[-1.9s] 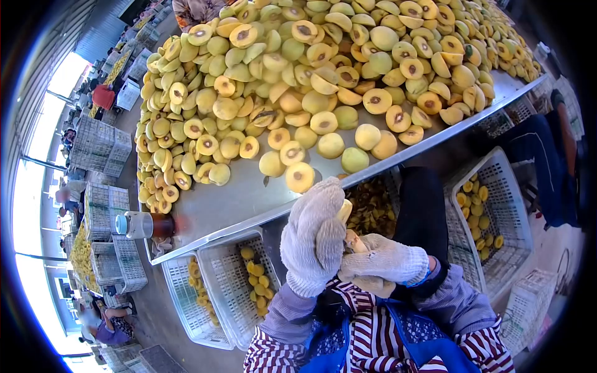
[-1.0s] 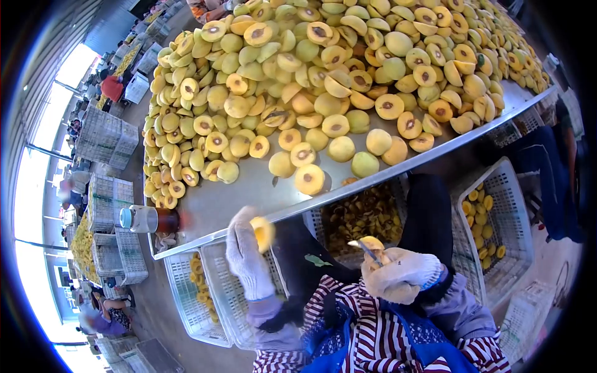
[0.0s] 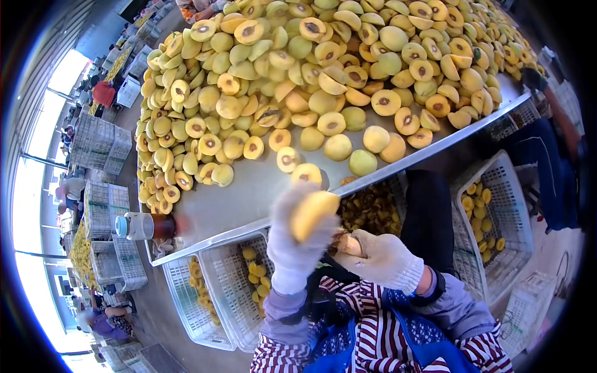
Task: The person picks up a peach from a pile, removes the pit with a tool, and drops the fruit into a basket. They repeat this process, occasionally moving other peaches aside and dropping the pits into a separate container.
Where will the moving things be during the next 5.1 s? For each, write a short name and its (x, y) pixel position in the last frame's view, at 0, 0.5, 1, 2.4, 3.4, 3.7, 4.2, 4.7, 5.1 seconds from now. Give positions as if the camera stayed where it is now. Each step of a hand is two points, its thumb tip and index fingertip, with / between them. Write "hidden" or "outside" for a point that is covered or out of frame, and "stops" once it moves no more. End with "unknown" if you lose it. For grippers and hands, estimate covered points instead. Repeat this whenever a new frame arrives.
pitting tool with metal loop: (348, 244) (353, 247) (359, 253) (365, 255) (352, 258) (336, 259) (324, 260) (355, 237) (365, 230)
yellow peach half: (313, 214) (335, 232) (344, 235) (328, 235) (283, 253) (238, 274) hidden hidden hidden
yellow peach half: (307, 175) (307, 175) (307, 175) (307, 175) (307, 175) (307, 175) (307, 175) (321, 176) (183, 242)
left hand: (328, 211)/(297, 183) (305, 233)/(318, 199) (309, 239)/(323, 198) (323, 239)/(324, 204) (257, 244)/(276, 231) (231, 268)/(239, 259) (201, 257)/(207, 242) (326, 181)/(303, 168) (176, 250)/(180, 235)
right hand: (339, 256)/(349, 248) (338, 268)/(341, 255) (341, 272)/(342, 271) (349, 271)/(348, 266) (340, 277)/(346, 256) (328, 276)/(329, 268) (317, 275)/(319, 270) (345, 252)/(345, 247) (355, 248)/(356, 244)

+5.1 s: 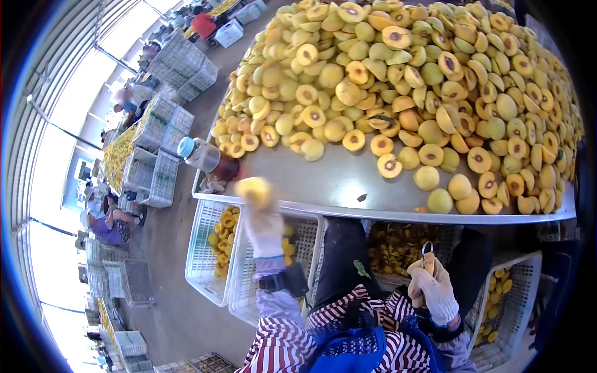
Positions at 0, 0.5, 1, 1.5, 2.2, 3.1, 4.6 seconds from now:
pitting tool with metal loop: (428, 260) (419, 261) (431, 253) (431, 251) (452, 268) (454, 275) (447, 301)
yellow peach half: (409, 158) (409, 158) hidden hidden (408, 213) (433, 259) (456, 276)
yellow peach half: (426, 178) (426, 178) (431, 181) (435, 183) (446, 188) stops
left hand: (244, 197)/(253, 184) (325, 176)/(326, 170) (436, 164)/(431, 143) (434, 197)/(448, 184) (426, 199)/(431, 194) (448, 265)/(450, 247) (471, 287)/(481, 268)
right hand: (414, 271)/(415, 268) (406, 271)/(406, 270) (421, 261)/(418, 258) (426, 258)/(417, 252) (445, 278)/(437, 272) (434, 287)/(445, 272) (440, 310)/(428, 323)

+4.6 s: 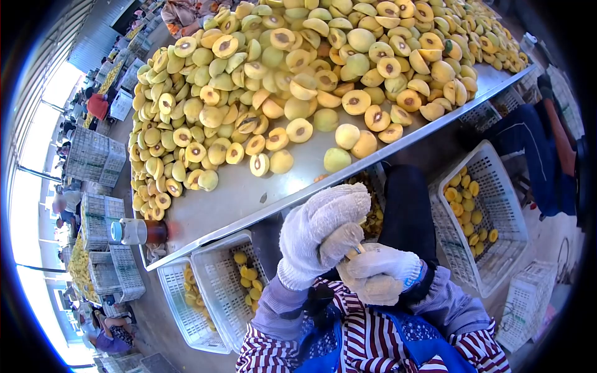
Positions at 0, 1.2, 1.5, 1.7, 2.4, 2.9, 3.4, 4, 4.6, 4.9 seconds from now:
pitting tool with metal loop: (356, 252) (328, 229) (338, 189) (336, 199) (327, 225) (336, 228) (339, 232) (343, 250) (334, 240) (345, 226)
yellow peach half: (259, 165) (277, 161) (301, 192) (316, 208) (307, 211) (326, 212) (334, 211) (344, 225) (220, 264) hidden
yellow peach half: (282, 161) (282, 161) (282, 161) (282, 161) (282, 161) (282, 161) (282, 161) (282, 161) (282, 161) (311, 145)
left hand: (362, 227)/(362, 203) (277, 161)/(268, 158) (299, 180)/(300, 170) (304, 190)/(312, 176) (276, 194)/(307, 181) (321, 195)/(324, 185) (331, 188)/(333, 181) (335, 219)/(350, 199) (248, 216)/(232, 204) (319, 157)/(309, 140)
right hand: (353, 264)/(351, 282) (316, 247)/(320, 245) (321, 201)/(329, 186) (321, 208)/(329, 184) (313, 241)/(323, 233) (320, 251)/(326, 254) (326, 249)/(331, 264) (348, 259)/(346, 281) (332, 262)/(327, 264) (335, 243)/(341, 245)

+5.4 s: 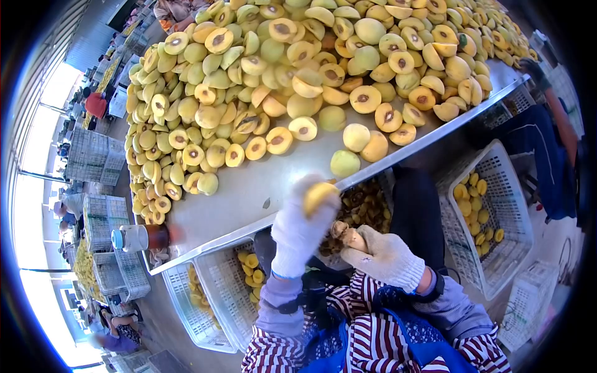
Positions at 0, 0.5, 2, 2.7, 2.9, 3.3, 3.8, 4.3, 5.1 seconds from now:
pitting tool with metal loop: (352, 239) (354, 249) (374, 273) (374, 277) (394, 260) (388, 248) (375, 258) (405, 240) (374, 252)
yellow peach half: (320, 198) (341, 234) (390, 256) hidden hidden hidden hidden hidden hidden
yellow peach half: (414, 115) (414, 115) (414, 115) (414, 115) (405, 122) (384, 138) (357, 158) (346, 167) (310, 196)
pale yellow peach half: (356, 137) (356, 137) (356, 137) (356, 137) (356, 137) (342, 140) (281, 164) stops
orange-yellow peach half: (375, 146) (375, 146) (375, 146) (375, 146) (358, 155) (318, 174) (277, 195) stops
left hand: (328, 197)/(314, 176) (316, 225)/(336, 205) (389, 259)/(393, 226) (344, 187)/(332, 164) (428, 139)/(429, 123) (401, 132)/(399, 124) (346, 160)/(340, 150) (361, 166)/(362, 146) (309, 208)/(307, 151)
right hand: (343, 256)/(355, 244) (342, 265)/(352, 248) (372, 286)/(367, 302) (364, 296)/(373, 303) (380, 281)/(393, 290) (379, 261)/(383, 276) (367, 278)/(372, 285) (394, 253)/(397, 264) (365, 270)/(370, 257)

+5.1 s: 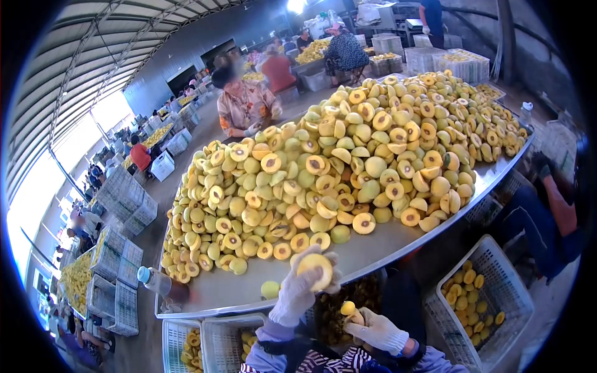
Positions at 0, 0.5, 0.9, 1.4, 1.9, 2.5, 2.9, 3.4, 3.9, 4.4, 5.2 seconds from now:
pitting tool with metal loop: (354, 317) (343, 323) (343, 322) (348, 320) (336, 323) (333, 328) (339, 321) (335, 327) (338, 327) (333, 333) (336, 326)
yellow peach half: (314, 271) (296, 308) (320, 326) (305, 305) (322, 308) (319, 310) (303, 316) (317, 314) (329, 309) stops
left hand: (312, 271)/(317, 247) (301, 317)/(303, 291) (330, 333)/(332, 305) (285, 295)/(312, 277) (305, 302)/(325, 289) (303, 301)/(323, 282) (305, 315)/(312, 297) (298, 309)/(315, 293) (323, 314)/(326, 296) (310, 302)/(330, 290) (315, 309)/(331, 292)
right hand: (345, 326)/(352, 323) (334, 333)/(339, 328) (333, 331)/(341, 324) (336, 328)/(340, 328) (326, 331)/(334, 324) (320, 341)/(325, 342) (323, 332)/(325, 328) (322, 337)/(328, 327) (323, 336)/(326, 339) (320, 341)/(323, 337) (322, 335)/(321, 332)

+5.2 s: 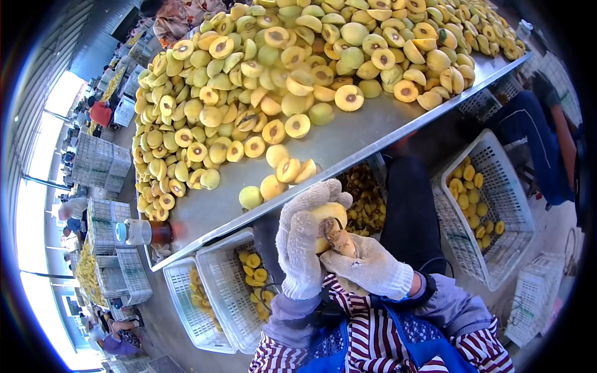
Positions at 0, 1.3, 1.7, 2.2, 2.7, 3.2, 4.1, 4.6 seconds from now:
pitting tool with metal loop: (340, 240) hidden hidden (329, 256) (336, 249) (337, 245) (327, 206) (319, 213)
yellow peach half: (328, 225) hidden (339, 241) (328, 239) (331, 233) (250, 237) hidden hidden
pale yellow peach half: (277, 156) (277, 156) (277, 156) (277, 156) (277, 156) (277, 156) (265, 170) (252, 185)
left hand: (304, 223)/(325, 189) (362, 223)/(365, 202) (356, 244)/(358, 219) (298, 224)/(339, 211) (295, 215)/(337, 201) (223, 226)/(242, 212) (269, 160)/(267, 146) (236, 181)/(247, 150)
right hand: (322, 257)/(320, 251) (362, 250)/(391, 267) (361, 253)/(372, 274) (332, 262)/(339, 282) (340, 263)/(347, 282) (332, 270)/(333, 279) (324, 229)/(331, 238) (313, 228)/(316, 233)

